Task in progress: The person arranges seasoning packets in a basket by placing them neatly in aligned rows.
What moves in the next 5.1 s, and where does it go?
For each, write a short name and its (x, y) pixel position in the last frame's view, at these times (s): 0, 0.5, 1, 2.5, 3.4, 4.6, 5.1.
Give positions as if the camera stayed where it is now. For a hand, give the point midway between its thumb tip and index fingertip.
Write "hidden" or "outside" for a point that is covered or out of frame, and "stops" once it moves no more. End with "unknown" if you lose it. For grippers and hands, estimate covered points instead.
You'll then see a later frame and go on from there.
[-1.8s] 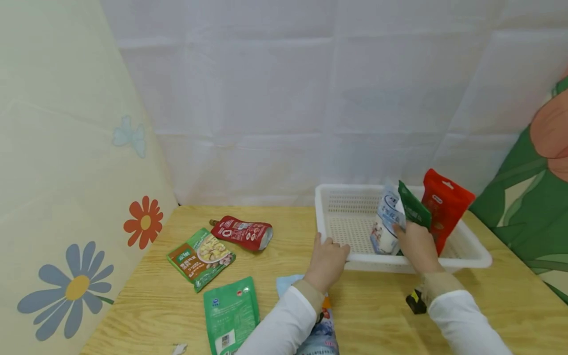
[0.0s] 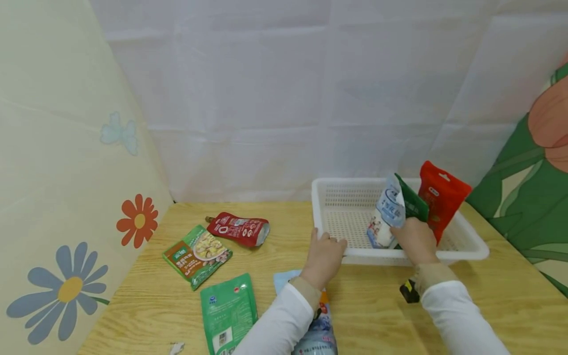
left hand: (355, 251) (355, 251) (355, 252) (354, 255) (340, 250) (308, 307) (309, 301)
right hand: (410, 232) (409, 230) (412, 236) (415, 259) stops

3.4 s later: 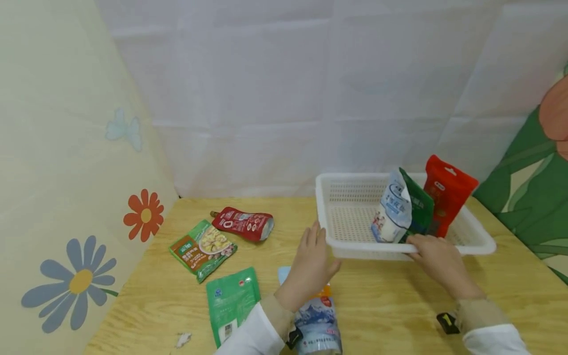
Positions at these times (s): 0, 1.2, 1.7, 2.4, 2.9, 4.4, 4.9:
blue salt pouch with orange band: (313, 311) (312, 308) (317, 308) (322, 306) (324, 305) (331, 298) (329, 291)
left hand: (345, 244) (312, 300) (314, 294) (320, 290) (324, 286) (338, 287) (337, 281)

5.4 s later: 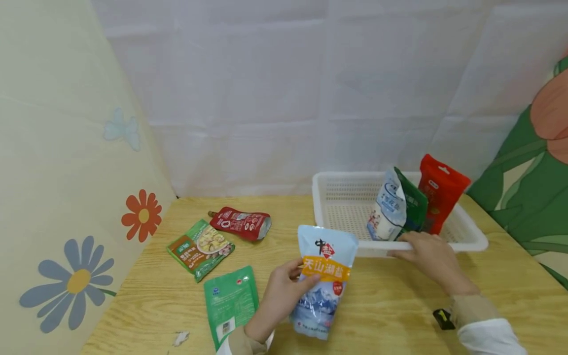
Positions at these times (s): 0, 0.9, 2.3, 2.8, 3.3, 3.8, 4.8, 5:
white plastic basket: (397, 213) (397, 213) (397, 213) (397, 213) (397, 213) (395, 214) (383, 222) (381, 223)
blue salt pouch with orange band: (322, 282) (320, 282) (364, 283) (410, 264) (423, 231) (415, 198) (374, 208) (368, 210)
left hand: (327, 268) (326, 268) (359, 249) (362, 239) (359, 248) (356, 247) (346, 262) (343, 264)
right hand: (405, 250) (341, 283) (379, 278) (425, 267) (431, 237) (427, 202) (389, 211) (383, 214)

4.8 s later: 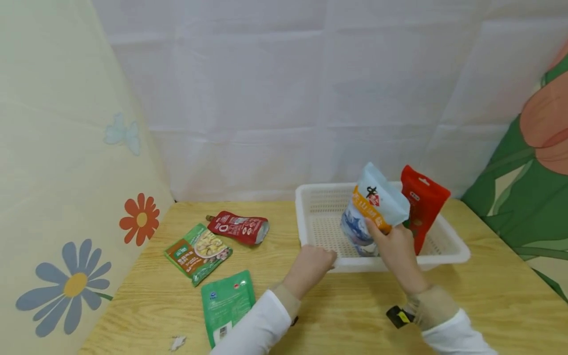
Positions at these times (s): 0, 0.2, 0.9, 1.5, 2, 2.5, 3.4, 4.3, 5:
white plastic basket: (379, 226) (377, 227) (365, 232) (361, 235) stops
blue salt pouch with orange band: (370, 212) (364, 214) (339, 218) (335, 220) (334, 221) (333, 223) (333, 225) stops
left hand: (342, 266) (339, 268) (325, 272) (321, 277) stops
right hand: (384, 216) (379, 218) (353, 225) (350, 226) stops

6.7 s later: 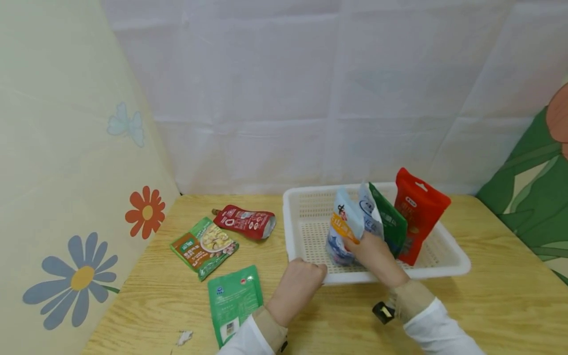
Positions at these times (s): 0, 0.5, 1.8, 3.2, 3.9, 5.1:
light green pouch with barcode: (236, 306) (236, 306) (236, 306) (236, 306) (240, 312) (251, 311)
left hand: (329, 278) (328, 278) (333, 279) (285, 286) (249, 310) (258, 296)
right hand: (360, 236) (375, 248) (407, 278) (407, 276) unknown

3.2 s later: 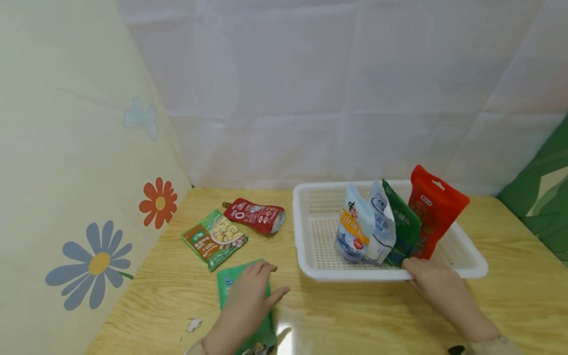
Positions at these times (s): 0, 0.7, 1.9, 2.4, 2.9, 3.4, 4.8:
light green pouch with barcode: (243, 300) (248, 304) (258, 304) (265, 301) (266, 299) stops
left hand: (294, 281) (256, 303) (266, 290) (271, 282) (267, 285) (272, 284) (277, 297)

